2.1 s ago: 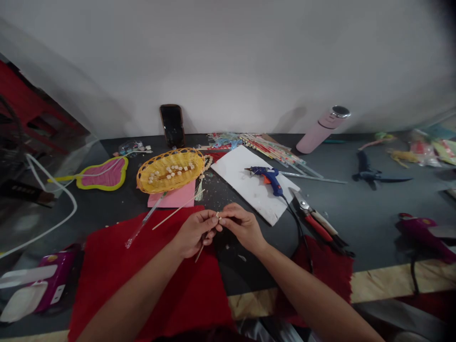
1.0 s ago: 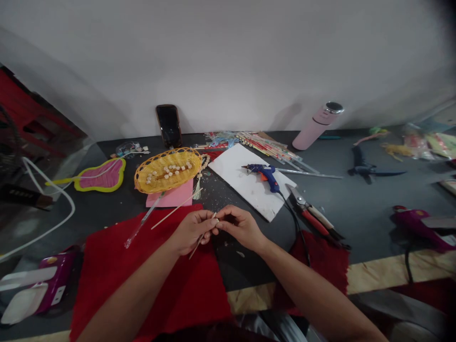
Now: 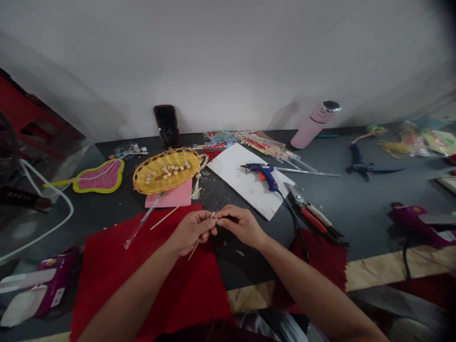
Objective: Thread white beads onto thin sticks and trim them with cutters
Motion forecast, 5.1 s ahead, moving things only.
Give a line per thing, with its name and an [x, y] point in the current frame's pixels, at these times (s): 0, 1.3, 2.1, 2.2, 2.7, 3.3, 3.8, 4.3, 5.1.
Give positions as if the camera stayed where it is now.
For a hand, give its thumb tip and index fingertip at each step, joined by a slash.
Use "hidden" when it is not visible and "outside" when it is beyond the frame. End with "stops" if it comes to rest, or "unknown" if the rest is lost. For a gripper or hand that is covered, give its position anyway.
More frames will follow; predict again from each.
thin wooden stick: [199, 240] [206, 225] [210, 221] stops
right hand: [219, 221]/[214, 218] [219, 218]/[216, 217] [218, 218]/[215, 216] [218, 218]/[214, 216] [217, 218]/[215, 217] [217, 219]/[216, 217] [218, 219]/[219, 215] [218, 218]/[218, 214] [217, 219]/[219, 210]

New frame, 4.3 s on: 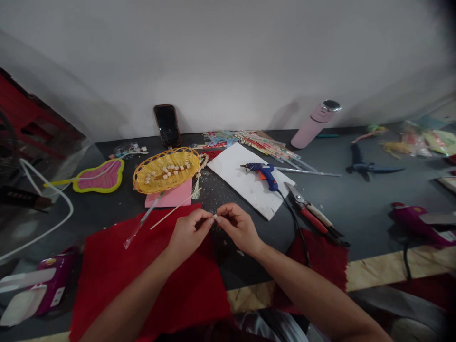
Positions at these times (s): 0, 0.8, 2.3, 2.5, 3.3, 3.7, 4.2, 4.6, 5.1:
red and black handled cutters: [309, 213] [309, 213] [304, 210] [292, 210] [227, 215] [224, 220] [224, 223] stops
thin wooden stick: [212, 219] [211, 219] [202, 216] [200, 212] [187, 202] [187, 207] [187, 210] [189, 213] [191, 215]
small white bead: [215, 217] [215, 217] [209, 212] [206, 209] [195, 197] [195, 201] [195, 206] [197, 209] [198, 210]
left hand: [212, 220]/[213, 220] [211, 220]/[213, 222] [207, 215]/[208, 216] [205, 213]/[206, 213] [193, 203]/[194, 200] [197, 206]/[198, 207] [200, 207]/[201, 211] [202, 211]/[204, 214] [203, 212]/[203, 219]
right hand: [218, 218]/[218, 214] [217, 219]/[219, 210] [309, 215]/[312, 216] unknown

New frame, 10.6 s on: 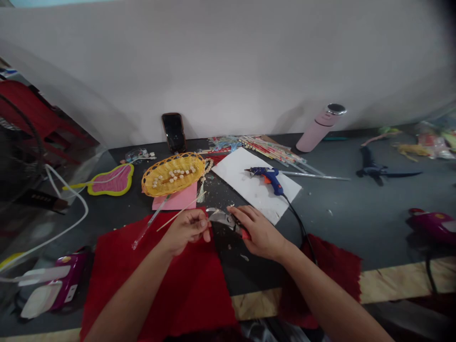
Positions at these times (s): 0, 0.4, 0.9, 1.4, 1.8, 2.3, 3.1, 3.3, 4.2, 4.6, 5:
left hand: [210, 221]/[205, 226] [210, 220]/[205, 225] [210, 217]/[207, 223] [210, 216]/[208, 222] [212, 218]/[209, 225] [211, 215]/[210, 223] [211, 225]/[207, 230] [210, 221]/[207, 226] [213, 220]/[210, 224] [212, 216]/[212, 220] [211, 216]/[207, 222]

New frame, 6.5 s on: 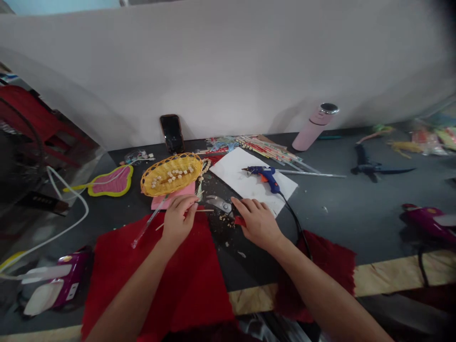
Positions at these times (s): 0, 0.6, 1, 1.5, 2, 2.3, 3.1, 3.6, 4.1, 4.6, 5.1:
red and black handled cutters: [232, 212] [231, 217] [239, 206] [228, 215] [225, 216] [225, 217] [225, 219] [222, 222] [230, 213] [252, 193] [251, 196]
thin wooden stick: [199, 211] [201, 212] [203, 213] [193, 212] [190, 213] [190, 213] [191, 213] [192, 213] [198, 211] [188, 212] [193, 211]
left hand: [196, 205]/[201, 199] [209, 205]/[213, 208] [197, 202]/[196, 201] [196, 203]/[194, 204] [195, 205]/[195, 208] [198, 208]/[195, 210] [200, 209]/[197, 211] [201, 209]/[199, 211] [200, 206]/[198, 211] [220, 212]/[222, 210] [228, 205]/[230, 202]
right hand: [242, 219]/[231, 199] [243, 224]/[227, 205] [243, 214]/[241, 210] [235, 224]/[230, 220] [231, 223]/[228, 219] [232, 224]/[227, 220] [232, 227]/[226, 219] [233, 229]/[220, 211] [235, 220]/[229, 202] [247, 203]/[251, 194] [249, 204]/[251, 195]

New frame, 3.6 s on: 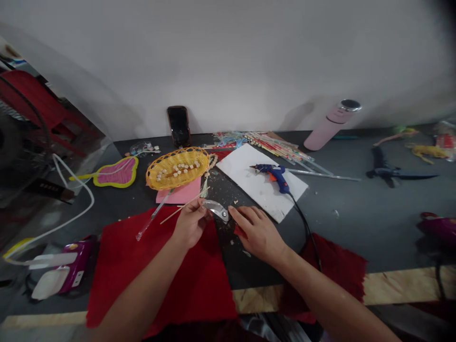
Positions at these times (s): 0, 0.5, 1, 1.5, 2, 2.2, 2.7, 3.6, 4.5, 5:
red and black handled cutters: [229, 220] [237, 211] [262, 193] [262, 195] [261, 194] [269, 193] [254, 196] [251, 199] [234, 216] [233, 218]
left hand: [208, 206]/[206, 208] [208, 203]/[206, 207] [227, 209]/[230, 208] [235, 202]/[237, 199] [233, 198]/[235, 201] [222, 200]/[222, 200] [211, 203]/[210, 200] [207, 202]/[206, 199] [205, 203]/[194, 186] [205, 202]/[194, 189]
right hand: [240, 228]/[228, 209] [243, 219]/[237, 200] [257, 202]/[262, 193] [259, 204]/[261, 194] [259, 203]/[261, 194] [263, 198]/[261, 196] [256, 206]/[248, 198] [248, 215]/[247, 210] [243, 224]/[235, 223] [241, 225]/[235, 225]

